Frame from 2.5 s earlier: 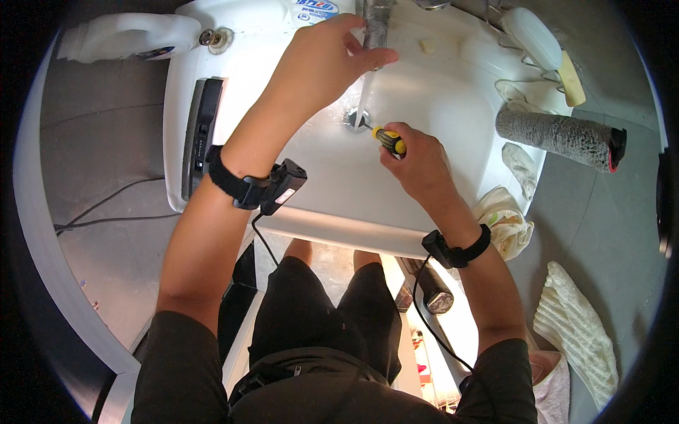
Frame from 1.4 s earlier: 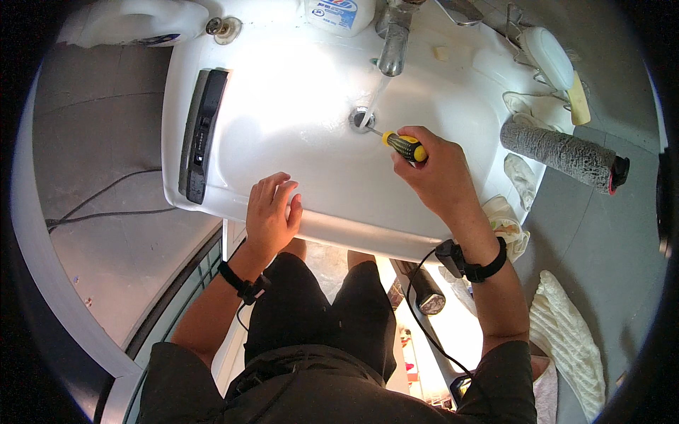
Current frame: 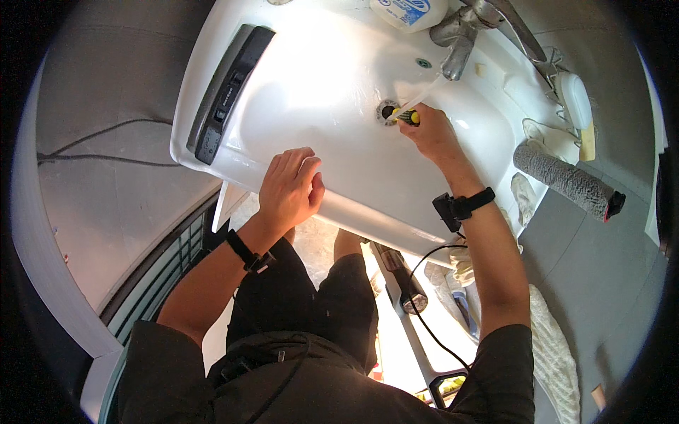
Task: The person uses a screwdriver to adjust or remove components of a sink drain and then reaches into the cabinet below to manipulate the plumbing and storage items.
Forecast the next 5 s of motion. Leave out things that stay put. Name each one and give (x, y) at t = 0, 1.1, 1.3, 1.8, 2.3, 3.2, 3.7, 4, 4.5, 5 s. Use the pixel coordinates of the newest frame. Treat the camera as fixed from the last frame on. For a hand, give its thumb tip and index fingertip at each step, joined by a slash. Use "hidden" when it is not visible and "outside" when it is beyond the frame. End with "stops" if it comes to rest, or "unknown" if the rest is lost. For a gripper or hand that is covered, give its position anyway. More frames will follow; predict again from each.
yellow and black screwdriver: (405, 117) (416, 114) (440, 124) (443, 136) (408, 110) (397, 112) (393, 121) (390, 114) (385, 112) (416, 110)
right hand: (403, 121)/(412, 114) (417, 125)/(424, 115) (442, 134)/(448, 122) (444, 146)/(451, 133) (406, 120)/(412, 106) (392, 125)/(397, 114) (391, 132)/(399, 122) (388, 125)/(399, 114) (389, 124)/(395, 111) (407, 117)/(423, 120)

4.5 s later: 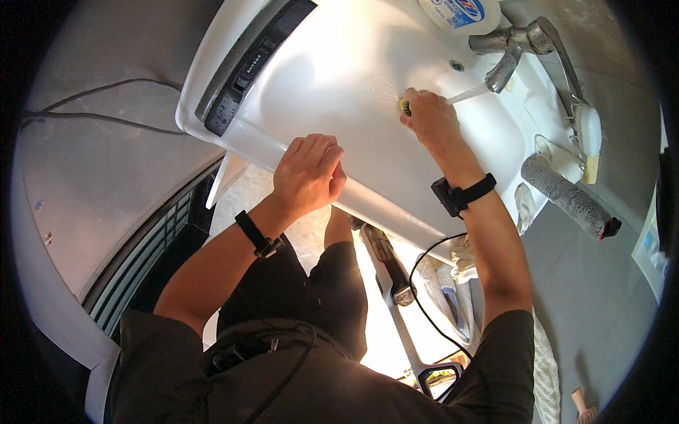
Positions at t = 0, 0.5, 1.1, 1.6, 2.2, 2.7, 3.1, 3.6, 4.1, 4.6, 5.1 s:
yellow and black screwdriver: (405, 106) (436, 110) (412, 115) (459, 123) (481, 159) (485, 166) (474, 161) (455, 158) (451, 178) (446, 178) (453, 177)
left hand: (333, 165)/(336, 158) (333, 166)/(336, 159) (326, 162)/(335, 154) (318, 161)/(330, 155) (311, 164)/(327, 154) (311, 163)/(325, 155) (316, 159)/(330, 151) (431, 99)/(440, 110) (422, 85)/(433, 93) (429, 98)/(431, 100) (436, 106)/(433, 112)
right hand: (407, 119)/(416, 107) (428, 115)/(441, 120) (412, 123)/(425, 120) (460, 131)/(464, 126) (479, 175)/(490, 164) (482, 179)/(492, 173) (472, 180)/(483, 172) (452, 189)/(468, 167) (449, 202)/(456, 187) (443, 203)/(455, 187) (452, 199)/(456, 186)

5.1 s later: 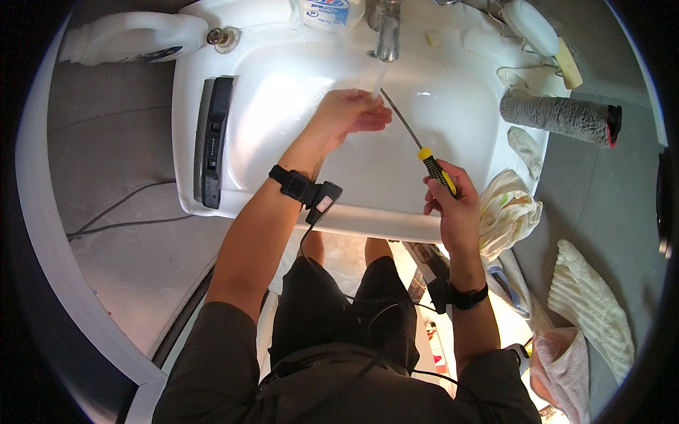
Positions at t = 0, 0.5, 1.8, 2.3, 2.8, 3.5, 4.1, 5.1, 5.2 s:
yellow and black screwdriver: (426, 157) (418, 161) (426, 164) (423, 174) (425, 177) (424, 178) (424, 178) (424, 173) (424, 170)
left hand: (378, 99)/(381, 105) (362, 95)/(370, 94) (316, 105)/(308, 112) (372, 14)/outside (338, 68)/(354, 43) (301, 193)/(305, 184) (300, 194)/(305, 185) stops
right hand: (433, 178)/(436, 164) (438, 176)/(430, 171) (431, 188)/(442, 171) (425, 198)/(437, 182) (425, 200)/(438, 184) (426, 203)/(438, 187) (426, 203)/(439, 187) (429, 197)/(444, 181) (429, 194)/(445, 179)

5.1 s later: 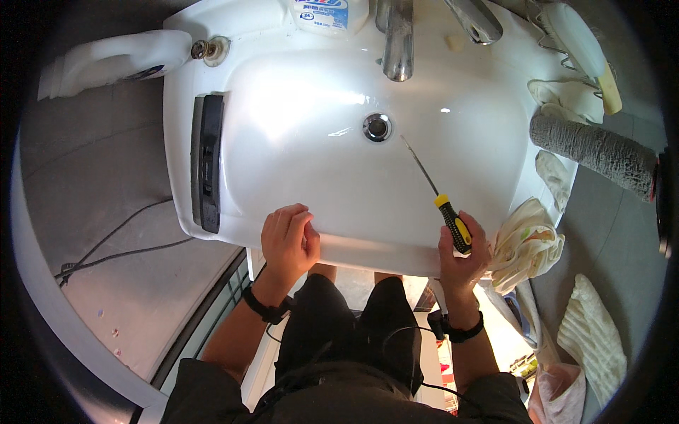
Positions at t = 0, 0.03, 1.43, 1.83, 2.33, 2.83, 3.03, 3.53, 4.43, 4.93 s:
yellow and black screwdriver: (442, 201) (442, 199) (388, 128) (394, 136) (393, 131) (385, 123) (383, 123) (421, 120) (441, 224) (441, 205)
left hand: (303, 224)/(309, 215) (303, 224)/(310, 215) (301, 226)/(306, 217) (302, 229)/(307, 216) (303, 228)/(308, 216) (302, 224)/(307, 215) (303, 222)/(308, 215) (301, 221)/(306, 215) (313, 203)/(311, 203) (362, 85)/(347, 62)
right hand: (445, 228)/(463, 212) (446, 226)/(465, 210) (394, 141)/(392, 121) (400, 149)/(402, 134) (397, 143)/(398, 124) (390, 133)/(391, 118) (389, 131)/(388, 116) (429, 132)/(432, 107) (463, 245)/(455, 241) (446, 228)/(454, 214)

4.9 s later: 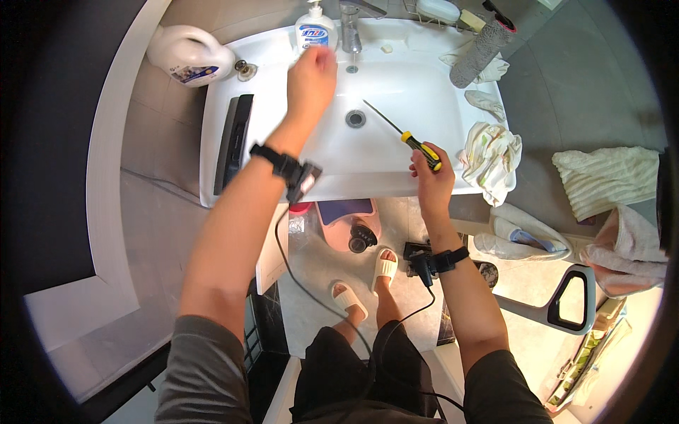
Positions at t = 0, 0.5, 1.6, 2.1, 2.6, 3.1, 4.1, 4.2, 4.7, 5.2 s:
yellow and black screwdriver: (407, 138) (388, 131) (384, 136) (388, 134) (383, 135) (386, 132) (389, 135) (387, 135) (395, 139) (393, 138)
left hand: (337, 60)/(329, 53) (350, 17)/(353, 5) (354, 90)/(359, 93) (359, 90)/(366, 94) (352, 89)/(360, 94) (351, 92)/(360, 94) (340, 100)/(342, 105) (344, 95)/(347, 100) (339, 86)/(338, 85) (343, 87)/(344, 87)
right hand: (417, 152)/(421, 146) (392, 155)/(400, 138) (390, 164)/(402, 151) (393, 162)/(404, 149) (393, 165)/(404, 155) (395, 157)/(407, 147) (394, 162)/(412, 151) stops

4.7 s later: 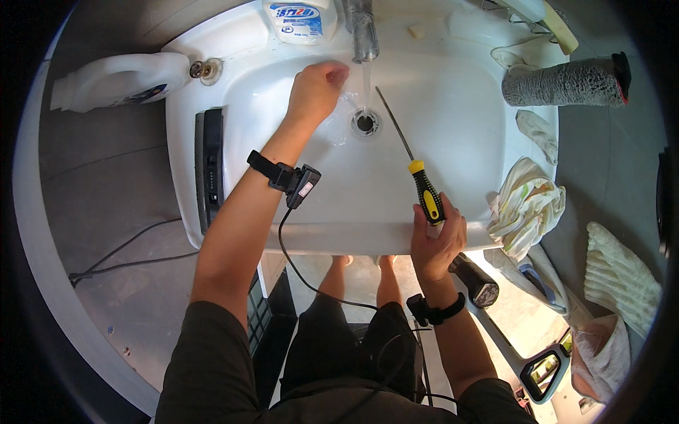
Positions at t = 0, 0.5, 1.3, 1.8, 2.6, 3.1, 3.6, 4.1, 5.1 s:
yellow and black screwdriver: (416, 167) (413, 167) (408, 164) (403, 160) (397, 158) (392, 157) (400, 154) (400, 152) (397, 157)
left hand: (343, 75)/(342, 71) (349, 77)/(350, 74) (369, 85)/(376, 90) (368, 87)/(376, 91) (371, 88)/(381, 86) (353, 84)/(358, 74) (360, 72)/(363, 69) (358, 67)/(366, 69) (358, 70)/(371, 79)
right hand: (415, 206)/(440, 193) (413, 206)/(440, 192) (417, 202)/(438, 189) (415, 201)/(432, 189) (401, 199)/(417, 200) (403, 201)/(418, 186) (410, 196)/(423, 182) (410, 195)/(422, 180) (401, 198)/(416, 181)

